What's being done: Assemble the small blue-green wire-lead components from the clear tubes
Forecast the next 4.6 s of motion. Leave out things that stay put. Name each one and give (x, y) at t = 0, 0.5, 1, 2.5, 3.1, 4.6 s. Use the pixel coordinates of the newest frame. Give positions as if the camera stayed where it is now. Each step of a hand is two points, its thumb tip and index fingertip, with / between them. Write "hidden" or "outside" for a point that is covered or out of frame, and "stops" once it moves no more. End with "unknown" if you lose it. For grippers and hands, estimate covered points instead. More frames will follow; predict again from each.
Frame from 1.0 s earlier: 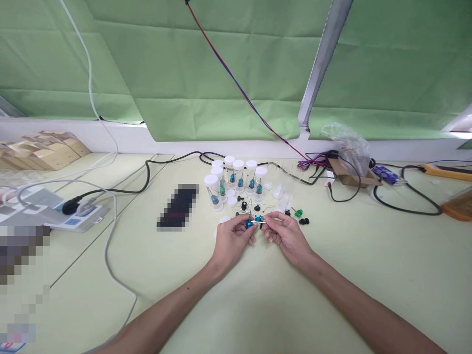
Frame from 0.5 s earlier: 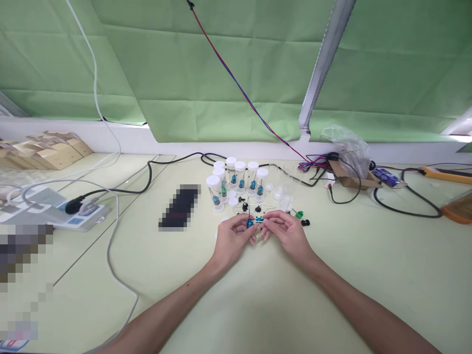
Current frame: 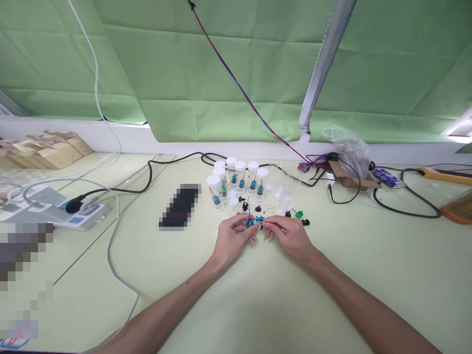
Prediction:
right hand: (267, 223)/(261, 228) (269, 226)/(259, 227) (267, 225)/(260, 232) (263, 222)/(262, 232) (263, 220)/(268, 237) (261, 228)/(268, 239)

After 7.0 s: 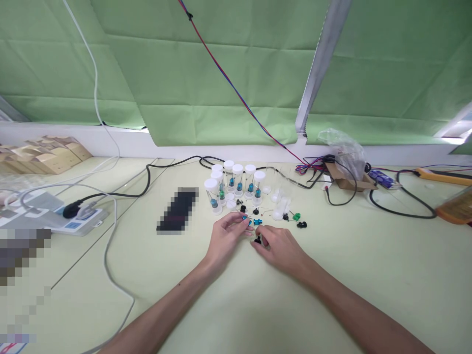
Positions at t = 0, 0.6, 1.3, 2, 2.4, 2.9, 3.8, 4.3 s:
small black component: (257, 240) (260, 239) (263, 237) (264, 232) (264, 223) stops
right hand: (255, 242)/(260, 242) (259, 239)/(262, 243) (262, 238)/(262, 241) (264, 233)/(262, 235) (262, 225)/(262, 222) (265, 220)/(263, 217) (265, 222)/(265, 215) (261, 225)/(262, 220)

